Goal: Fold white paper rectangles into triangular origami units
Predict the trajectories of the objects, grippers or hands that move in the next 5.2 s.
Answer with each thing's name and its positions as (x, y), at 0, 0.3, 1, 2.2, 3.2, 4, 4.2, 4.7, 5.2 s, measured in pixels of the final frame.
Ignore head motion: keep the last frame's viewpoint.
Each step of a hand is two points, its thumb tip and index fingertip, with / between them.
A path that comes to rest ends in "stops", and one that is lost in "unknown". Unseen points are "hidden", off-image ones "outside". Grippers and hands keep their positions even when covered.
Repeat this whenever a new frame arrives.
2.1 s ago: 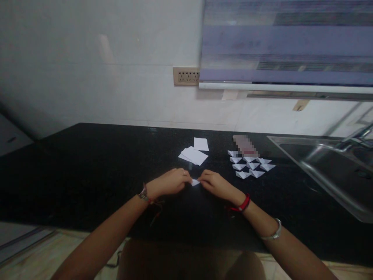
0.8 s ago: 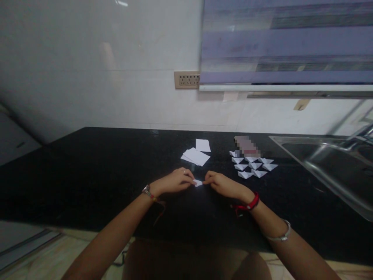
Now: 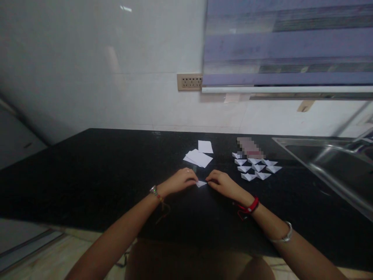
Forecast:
white folded paper triangle: (201, 184) (200, 183) (202, 179) (202, 178) (202, 175) (203, 178) (204, 178) (202, 176) (203, 174)
left hand: (197, 183)/(198, 184) (198, 183)/(199, 178) (200, 177)/(199, 177) (199, 179)/(200, 176) (202, 177)/(199, 175) stops
right hand: (211, 182)/(206, 182) (207, 183)/(204, 182) (206, 182)/(205, 182) (208, 179)/(201, 177) (204, 177)/(205, 177) stops

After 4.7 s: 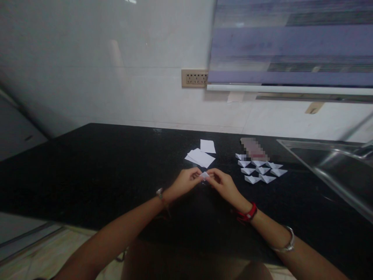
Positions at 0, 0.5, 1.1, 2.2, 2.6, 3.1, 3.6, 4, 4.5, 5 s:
white folded paper triangle: (205, 177) (205, 175) (205, 179) (205, 172) (206, 176) (205, 173) (206, 176) (207, 185) (206, 184) (207, 179)
left hand: (205, 178)/(204, 179) (204, 177)/(204, 178) (204, 179)/(203, 180) (200, 170)/(200, 171) (204, 177)/(204, 174) (202, 171)/(199, 172) (203, 176)/(203, 172) (203, 180)/(205, 179) (203, 178)/(204, 178) (205, 185)/(203, 176)
right hand: (206, 178)/(205, 176) (207, 179)/(208, 184) (209, 178)/(207, 180) (212, 174)/(211, 175) (211, 176)/(207, 174) (213, 173)/(210, 176) (211, 174)/(209, 175) (208, 183)/(207, 183) (209, 182)/(206, 182) (212, 180)/(212, 185)

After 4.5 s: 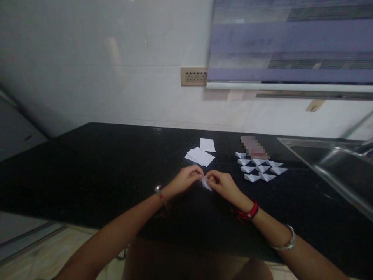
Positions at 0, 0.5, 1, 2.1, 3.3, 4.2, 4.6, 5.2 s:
white folded paper triangle: (206, 183) (207, 178) (209, 180) (208, 182) (208, 182) (212, 179) (262, 187) (287, 182)
left hand: (203, 177)/(204, 177) (205, 183)/(203, 174) (204, 185)/(201, 177) (202, 180)/(202, 181) (202, 182)/(202, 179) (206, 178)/(205, 179) (251, 184)/(251, 185) (279, 178)/(280, 177)
right hand: (209, 181)/(206, 181) (212, 178)/(212, 184) (210, 180)/(205, 172) (210, 186)/(207, 184) (212, 187)/(207, 176) (220, 178)/(220, 179) (273, 188)/(271, 189) (294, 184)/(292, 181)

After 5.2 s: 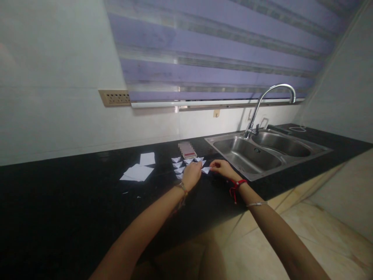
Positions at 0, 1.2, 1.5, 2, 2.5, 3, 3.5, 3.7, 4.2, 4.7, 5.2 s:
white paper rectangle: (147, 159) (147, 159) (147, 159) (147, 159) (147, 158) (142, 162) (145, 181) (144, 184) (139, 176) (131, 170) (144, 183)
left hand: (200, 169)/(202, 168) (175, 181)/(177, 179) (137, 182)/(140, 179) (127, 183)/(129, 179) (128, 184)/(130, 181) (127, 182)/(129, 181) (127, 181)/(128, 171) (129, 188)/(132, 180) (129, 188)/(131, 185) (123, 184)/(123, 183) (132, 192)/(135, 183)
right hand: (211, 169)/(211, 168) (208, 158)/(208, 157) (164, 165)/(163, 167) (147, 170)/(147, 164) (146, 164)/(148, 166) (147, 168)/(145, 168) (152, 170)/(154, 169) (152, 175)/(153, 169) (149, 182)/(150, 184) (144, 188)/(146, 187) (152, 179)/(147, 176)

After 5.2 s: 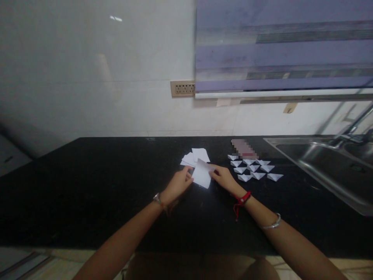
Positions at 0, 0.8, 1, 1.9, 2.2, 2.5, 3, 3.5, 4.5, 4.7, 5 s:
white paper rectangle: (202, 174) (201, 181) stops
left hand: (193, 179)/(195, 172) (192, 182)/(197, 173) (193, 184)/(197, 177) stops
right hand: (210, 172)/(205, 168) (210, 181)/(198, 177) (208, 182)/(198, 177) (208, 182)/(197, 178) (208, 182)/(198, 178) (209, 182)/(198, 179) (212, 182)/(199, 181) (211, 178)/(199, 178) (213, 177)/(207, 180) (219, 179)/(212, 183) (212, 175)/(207, 175)

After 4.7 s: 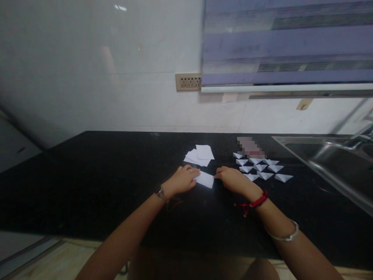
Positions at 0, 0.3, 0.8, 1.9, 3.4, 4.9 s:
right hand: (223, 177)/(216, 181) (216, 173)/(211, 172) (212, 177)/(210, 176) (211, 172)/(210, 162) (210, 182)/(202, 184) (214, 183)/(201, 182)

